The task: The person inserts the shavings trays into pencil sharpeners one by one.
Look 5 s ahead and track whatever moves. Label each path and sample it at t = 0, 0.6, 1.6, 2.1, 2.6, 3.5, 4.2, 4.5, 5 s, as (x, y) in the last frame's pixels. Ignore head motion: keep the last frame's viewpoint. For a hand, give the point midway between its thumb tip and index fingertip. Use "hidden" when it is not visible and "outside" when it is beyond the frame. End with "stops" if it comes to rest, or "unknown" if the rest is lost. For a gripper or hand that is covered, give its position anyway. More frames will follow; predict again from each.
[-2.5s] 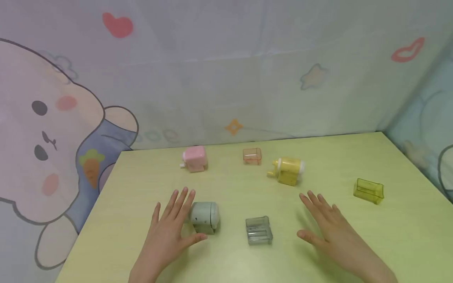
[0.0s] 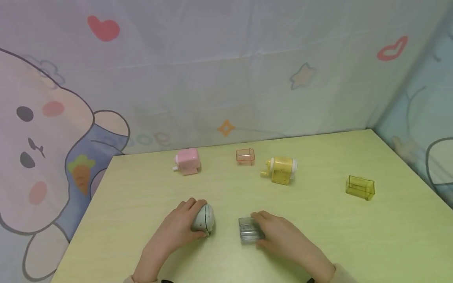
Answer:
gray-green pencil sharpener: (202, 219) (206, 219) (215, 219) (215, 219) (217, 220) (219, 220) stops
clear gray shavings tray: (251, 230) (244, 228) (238, 226) (238, 225) stops
left hand: (214, 214) (218, 214) (226, 214) (227, 214) (228, 215) stops
right hand: (258, 223) (252, 221) (246, 219) (245, 219) (243, 219) (238, 217) (238, 218) (236, 219) (234, 217)

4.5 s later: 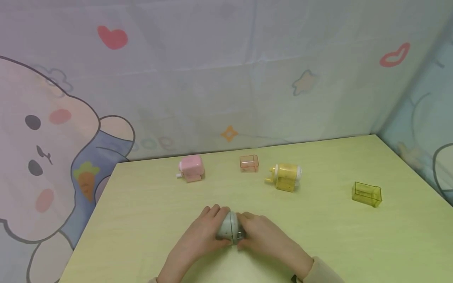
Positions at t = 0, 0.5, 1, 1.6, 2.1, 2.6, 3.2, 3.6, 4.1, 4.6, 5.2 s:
left hand: (236, 221) (236, 221) (235, 221) (234, 220) (234, 220) (234, 221) (234, 220) (234, 220) (236, 218) (242, 217) (258, 202)
right hand: (241, 225) (239, 224) (238, 225) (235, 224) (235, 224) (235, 224) (235, 222) (235, 222) (234, 221) (238, 218) (249, 207)

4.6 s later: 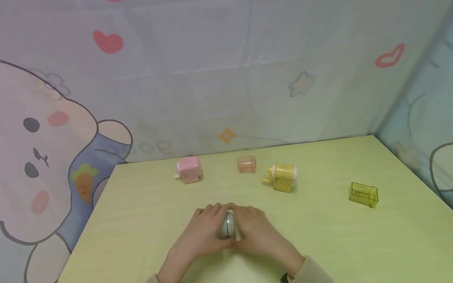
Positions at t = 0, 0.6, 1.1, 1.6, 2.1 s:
left hand: (239, 218) (254, 203) (266, 198) (280, 194) (292, 187)
right hand: (235, 219) (246, 208) (266, 205) (285, 199) (300, 199)

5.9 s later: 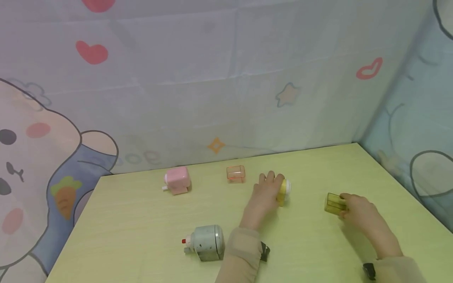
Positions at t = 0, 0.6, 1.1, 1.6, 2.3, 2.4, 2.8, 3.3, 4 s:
yellow pencil sharpener: (281, 191) (285, 193) (289, 195) (293, 197) (297, 199) stops
clear yellow shavings tray: (337, 204) (329, 206) (322, 207) (318, 208) (315, 209) (315, 209) (313, 209) stops
left hand: (281, 187) (284, 188) (288, 190) (292, 192) (295, 192) stops
right hand: (338, 200) (330, 202) (323, 203) (319, 204) (317, 204) (315, 204) (314, 203) (311, 202) (306, 203)

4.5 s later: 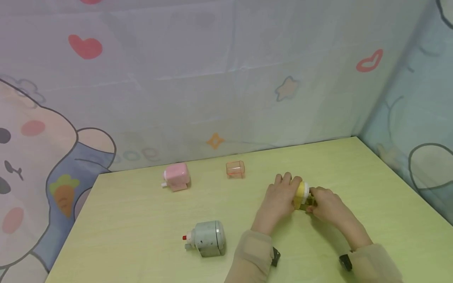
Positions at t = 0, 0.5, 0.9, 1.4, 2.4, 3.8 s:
right hand: (307, 199) (307, 200) (305, 196) (306, 196) (304, 192) (301, 192)

